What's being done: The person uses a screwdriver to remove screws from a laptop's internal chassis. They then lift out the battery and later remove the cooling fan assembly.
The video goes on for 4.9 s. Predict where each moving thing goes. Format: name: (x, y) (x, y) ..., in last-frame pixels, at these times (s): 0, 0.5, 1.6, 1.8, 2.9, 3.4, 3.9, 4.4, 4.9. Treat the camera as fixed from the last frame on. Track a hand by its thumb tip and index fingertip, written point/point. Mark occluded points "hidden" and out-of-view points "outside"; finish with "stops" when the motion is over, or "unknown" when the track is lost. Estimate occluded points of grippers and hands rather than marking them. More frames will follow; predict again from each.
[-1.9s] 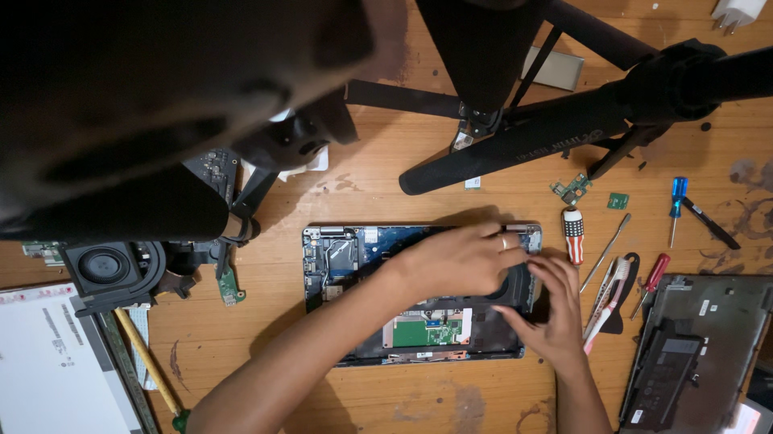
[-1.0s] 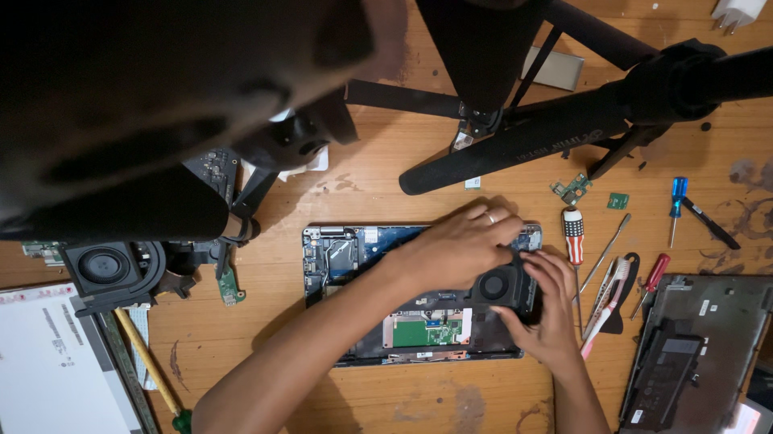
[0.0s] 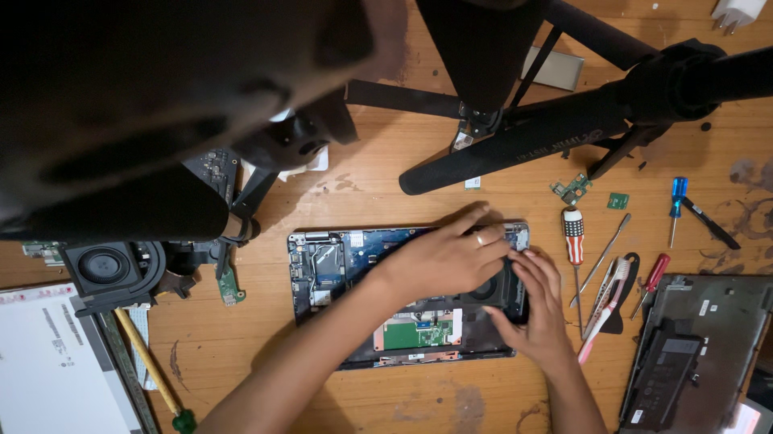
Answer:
black cooling fan with heat pipe: (484, 288) (479, 277) (481, 275) (484, 276) (498, 273) (496, 273) stops
left hand: (480, 267)/(486, 259) (438, 270)/(442, 245) (449, 265)/(455, 244) (448, 262)/(458, 235) (445, 270)/(452, 246) (475, 287)/(471, 269) (498, 269)/(477, 257) (501, 265)/(486, 257) (484, 262)/(480, 259)
right hand: (482, 307)/(516, 262) (483, 306)/(514, 263) (487, 307)/(522, 265) (490, 307)/(523, 267) (515, 306)/(527, 268) (508, 309)/(525, 271) (507, 310)/(523, 275) (502, 304)/(522, 273) (482, 309)/(509, 261)

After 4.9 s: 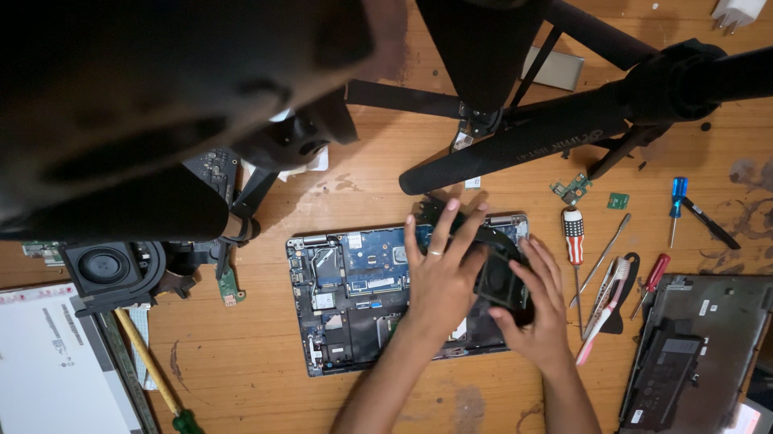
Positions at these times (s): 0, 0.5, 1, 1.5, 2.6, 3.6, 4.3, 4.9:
black cooling fan with heat pipe: (493, 268) (485, 266) (485, 271) (486, 279) (486, 281) (480, 278) (487, 325) (493, 314)
left hand: (484, 261)/(480, 259) (457, 274)/(466, 255) (458, 262)/(463, 240) (473, 263)/(476, 258) (487, 249)/(501, 234) (431, 333)/(432, 316) (375, 305)/(371, 283) (375, 310)/(384, 308)
right hand: (483, 309)/(510, 260) (482, 299)/(511, 254) (485, 301)/(509, 255) (485, 302)/(512, 251) (464, 302)/(517, 238) (474, 310)/(517, 278) (485, 354)/(533, 312) (545, 339)/(519, 286)

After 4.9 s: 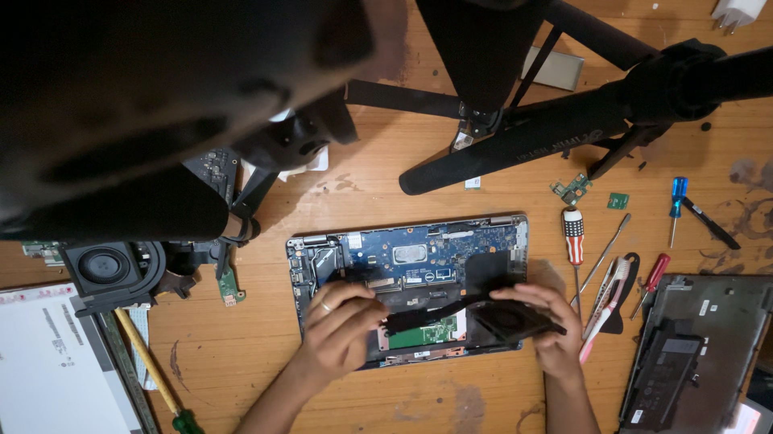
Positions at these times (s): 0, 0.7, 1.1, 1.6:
black cooling fan with heat pipe: (493, 315) (493, 298) stops
right hand: (545, 339)/(518, 286) (539, 306)/(526, 302) (541, 303)/(525, 299) (541, 301)/(523, 292)

